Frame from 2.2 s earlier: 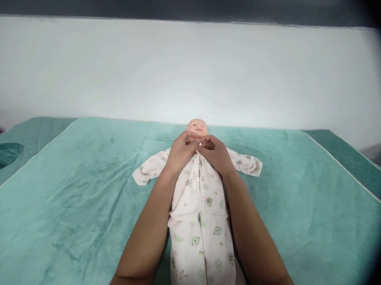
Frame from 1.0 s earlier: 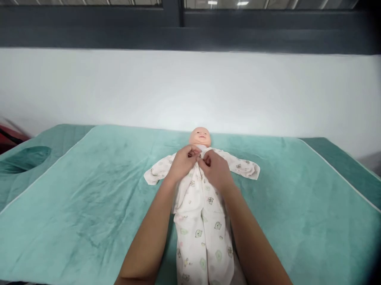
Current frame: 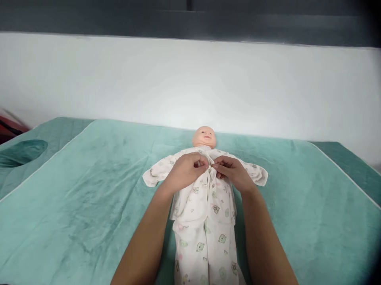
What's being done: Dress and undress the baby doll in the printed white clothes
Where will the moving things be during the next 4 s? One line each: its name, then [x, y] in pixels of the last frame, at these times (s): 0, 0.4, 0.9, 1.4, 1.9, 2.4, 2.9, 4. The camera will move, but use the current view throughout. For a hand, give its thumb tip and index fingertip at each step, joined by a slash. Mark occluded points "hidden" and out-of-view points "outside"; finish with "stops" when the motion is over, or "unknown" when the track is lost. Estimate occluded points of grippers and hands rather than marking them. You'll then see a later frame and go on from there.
white printed baby shirt: [205, 187] [205, 187] [204, 188] [204, 187] [205, 186] [204, 179] stops
left hand: [208, 166]/[208, 171] [209, 164]/[211, 168] [210, 164]/[209, 169] [210, 163]/[212, 159] [207, 162]/[207, 161] [204, 190]/[204, 190] [208, 193]/[205, 194] [209, 188]/[206, 190]
right hand: [214, 165]/[214, 169] [216, 164]/[214, 168] [209, 171]/[214, 166] [213, 165]/[213, 164] [211, 171]/[217, 172] [212, 191]/[217, 192] [211, 186]/[218, 189] [211, 186]/[213, 191]

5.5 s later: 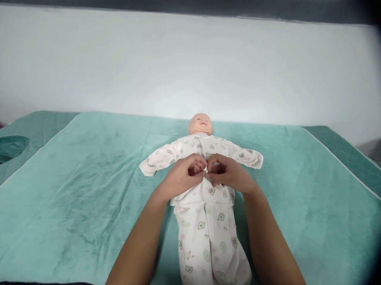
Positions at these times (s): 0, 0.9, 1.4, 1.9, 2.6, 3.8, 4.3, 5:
left hand: [203, 174]/[207, 168] [204, 174]/[206, 169] [200, 167]/[211, 169] [188, 159]/[195, 150] [151, 169]/[143, 163] [140, 168]/[141, 162] [140, 169]/[143, 163] [141, 170]/[143, 164]
right hand: [207, 175]/[211, 171] [207, 174]/[210, 171] [210, 165]/[212, 165] [225, 154]/[221, 146] [258, 160]/[261, 167] [225, 204]/[224, 180] outside outside

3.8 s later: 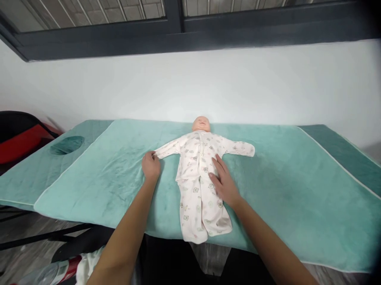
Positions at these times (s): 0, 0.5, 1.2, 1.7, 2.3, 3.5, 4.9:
white printed baby shirt: [199, 154] [197, 155] [193, 157] [193, 157] [194, 156] [183, 168] [201, 148]
white printed baby pants: [202, 206] [200, 205] [200, 205] [202, 203] [202, 201] [203, 198] [203, 198]
left hand: [154, 156]/[155, 152] [155, 157]/[156, 154] [155, 158]/[157, 154] [155, 158]/[157, 154] [155, 158]/[157, 154] [195, 176]/[197, 174] unknown
right hand: [210, 176]/[211, 160] [219, 235]/[213, 232] [193, 237]/[196, 226] [189, 230]/[195, 221] [189, 229]/[194, 218] [210, 179]/[209, 172] [223, 161]/[222, 157]

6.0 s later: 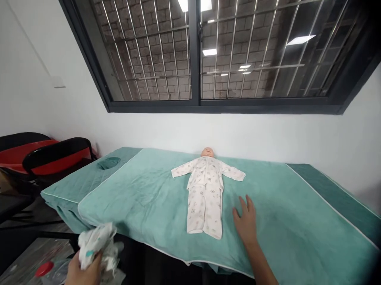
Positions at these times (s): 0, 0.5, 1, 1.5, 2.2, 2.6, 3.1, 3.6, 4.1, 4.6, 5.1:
white printed baby shirt: [207, 172] [207, 172] [207, 172] [206, 160] [207, 157] [206, 156] [206, 155] [206, 155] [206, 155] [215, 155] [217, 158]
bundle of white clothes with teal print: [100, 249] [212, 186] [249, 201] [243, 188] stops
left hand: [103, 250]/[94, 244] [201, 185]/[203, 177] [198, 181]/[201, 178] [204, 158]/[206, 157] [204, 159]/[208, 157] [203, 167]/[208, 163] [205, 168]/[208, 165] [205, 168]/[209, 170] [204, 169]/[209, 172] [179, 163]/[181, 162] [197, 163]/[199, 160]
right hand: [235, 207]/[239, 197] [206, 191]/[212, 176] [252, 210]/[251, 193] [207, 162]/[210, 159] [213, 157]/[213, 161] [207, 168]/[210, 169] [208, 172]/[210, 176] [210, 171]/[210, 174] [212, 167]/[212, 170] [242, 167]/[243, 168] [213, 167]/[212, 162]

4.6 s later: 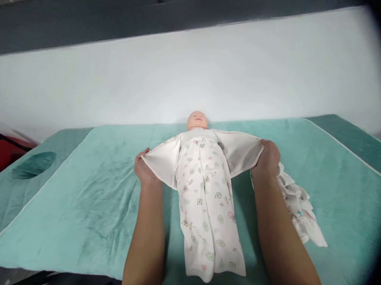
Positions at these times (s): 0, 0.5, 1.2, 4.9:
white printed baby shirt: [232, 149] [235, 151] [176, 163] [234, 152]
left hand: [149, 151]/[153, 149] [182, 145]/[184, 138] [167, 142]/[170, 145] [170, 155]/[169, 148]
right hand: [262, 142]/[262, 143] [211, 152]/[208, 141] [224, 134]/[226, 139] unknown

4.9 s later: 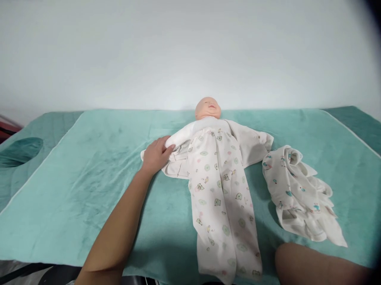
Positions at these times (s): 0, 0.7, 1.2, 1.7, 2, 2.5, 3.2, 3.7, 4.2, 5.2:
white printed baby shirt: [245, 144] [249, 144] [179, 161] [180, 160] [180, 160] [249, 144] [249, 144] [249, 144] [249, 144] [243, 141]
left hand: [173, 146]/[171, 138] [173, 146]/[171, 138] [173, 145]/[171, 138] [173, 145]/[171, 138] [173, 145]/[170, 137] [181, 164]/[189, 159] [182, 169]/[187, 169] [165, 168]/[170, 167] [179, 276]/[193, 280] [237, 132]/[237, 126]

